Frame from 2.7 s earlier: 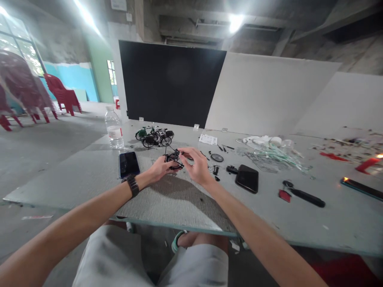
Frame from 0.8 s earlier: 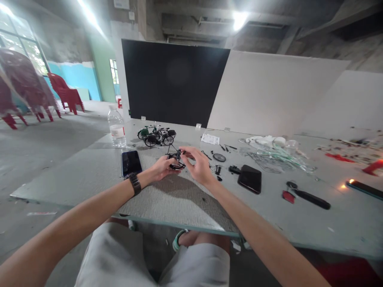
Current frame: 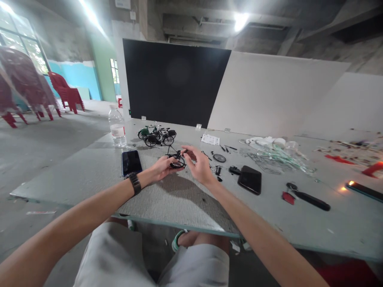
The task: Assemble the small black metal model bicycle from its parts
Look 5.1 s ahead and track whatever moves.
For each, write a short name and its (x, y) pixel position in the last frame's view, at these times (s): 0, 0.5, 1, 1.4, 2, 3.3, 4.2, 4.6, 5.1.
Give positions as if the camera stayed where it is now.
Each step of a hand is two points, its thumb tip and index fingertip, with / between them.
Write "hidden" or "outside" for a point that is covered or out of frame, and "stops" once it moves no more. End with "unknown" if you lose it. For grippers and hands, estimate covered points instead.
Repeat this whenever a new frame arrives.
partly assembled black model bicycle: (177, 158) (176, 159) (176, 159) (176, 159) (176, 160) (175, 158) (173, 150) stops
small thin screwdriver: (192, 159) (191, 160) (191, 160) (191, 159) (191, 160) (187, 157) (184, 158) stops
right hand: (186, 154)/(181, 147) (185, 155)/(179, 149) (184, 155)/(179, 149) (183, 155)/(179, 149) (184, 154)/(178, 149) (182, 158)/(182, 157) (183, 161)/(184, 162) (182, 156)/(182, 161) (185, 161)/(184, 163)

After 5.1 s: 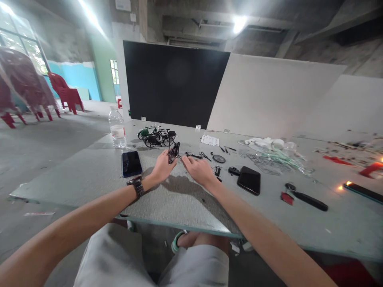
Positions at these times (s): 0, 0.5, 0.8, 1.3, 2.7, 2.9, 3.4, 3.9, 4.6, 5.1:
partly assembled black model bicycle: (174, 151) (175, 151) (175, 151) (176, 151) (175, 152) (174, 151) (175, 155) (178, 162) stops
small thin screwdriver: (183, 158) (185, 159) (183, 158) (185, 159) (186, 160) (185, 159) (188, 159) (191, 159) (191, 158) (189, 155)
left hand: (176, 158)/(176, 154) (175, 157)/(177, 150) (176, 158)/(177, 152) (176, 157)/(177, 149) (176, 159)/(178, 152) (177, 158)/(178, 153) (181, 161)/(180, 159) (183, 166)/(180, 167) stops
right hand: (185, 162)/(184, 163) (183, 160)/(182, 161) (185, 162)/(184, 162) (183, 159)/(183, 161) (182, 158)/(183, 163) (183, 161)/(184, 161) (184, 158)/(183, 158) (182, 155)/(179, 154) (181, 155)/(178, 152) (182, 155)/(181, 156)

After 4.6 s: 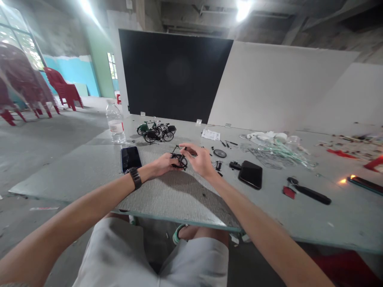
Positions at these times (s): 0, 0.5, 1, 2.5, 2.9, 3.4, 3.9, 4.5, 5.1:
partly assembled black model bicycle: (179, 159) (179, 158) (179, 159) (173, 148) (171, 145) (173, 143) (173, 142) (176, 146) (175, 150)
small thin screwdriver: (191, 153) (189, 150) (191, 154) (181, 157) (181, 156) (181, 154) (184, 154) (188, 152) (196, 146)
left hand: (182, 163)/(179, 164) (182, 164)/(180, 162) (184, 162)/(180, 164) (176, 156)/(171, 150) (174, 153)/(171, 147) (174, 151)/(172, 140) (175, 152)/(172, 140) (182, 152)/(178, 149) (179, 156)/(177, 144)
right hand: (181, 150)/(178, 146) (183, 149)/(182, 151) (182, 150)/(176, 149) (181, 159)/(182, 159) (180, 157)/(181, 158) (181, 155)/(182, 156) (181, 152)/(178, 160) (181, 153)/(191, 155) (184, 151)/(197, 153)

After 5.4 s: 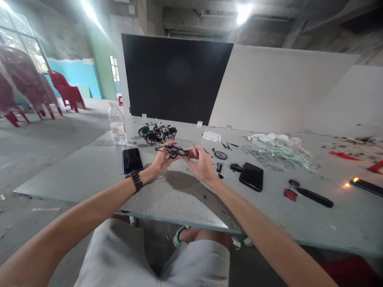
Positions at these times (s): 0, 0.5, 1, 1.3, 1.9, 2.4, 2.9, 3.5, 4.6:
partly assembled black model bicycle: (175, 151) (178, 145) (180, 147) (179, 149) (179, 154) (181, 155) (178, 156) stops
small thin screwdriver: (194, 149) (190, 150) (191, 150) (191, 150) (192, 150) (190, 150) (189, 153) stops
left hand: (181, 156)/(176, 144) (179, 150)/(178, 150) (181, 150)/(181, 156) (179, 150)/(176, 156) (177, 150)/(174, 159) (178, 152)/(175, 160) (178, 151)/(181, 158) stops
right hand: (183, 155)/(196, 157) (180, 156)/(191, 159) (179, 159)/(191, 159) (189, 150)/(187, 156) (187, 150)/(188, 152) (185, 149)/(186, 151) (182, 153)/(179, 149) (179, 153)/(176, 151) (178, 152)/(176, 151)

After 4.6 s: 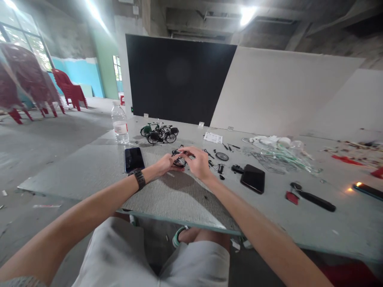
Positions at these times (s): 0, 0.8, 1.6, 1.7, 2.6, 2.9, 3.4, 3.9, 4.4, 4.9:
partly assembled black model bicycle: (179, 159) (179, 158) (179, 158) (179, 158) (180, 158) (180, 157) (179, 156) (176, 152) (173, 146) (174, 147)
left hand: (183, 154)/(183, 160) (182, 154)/(184, 160) (182, 154)/(182, 161) (183, 154)/(182, 161) (181, 154)/(182, 160) (181, 155)/(182, 160) (180, 161)/(180, 160) (182, 157)/(180, 157) (176, 154)/(172, 156) (176, 154)/(172, 157)
right hand: (180, 152)/(178, 151) (182, 151)/(179, 148) (182, 151)/(179, 150) (182, 151)/(177, 149) (184, 149)/(178, 145) (184, 149)/(179, 144) (185, 150)/(178, 146) (190, 152)/(186, 150) (189, 157)/(187, 154) (189, 156)/(187, 156)

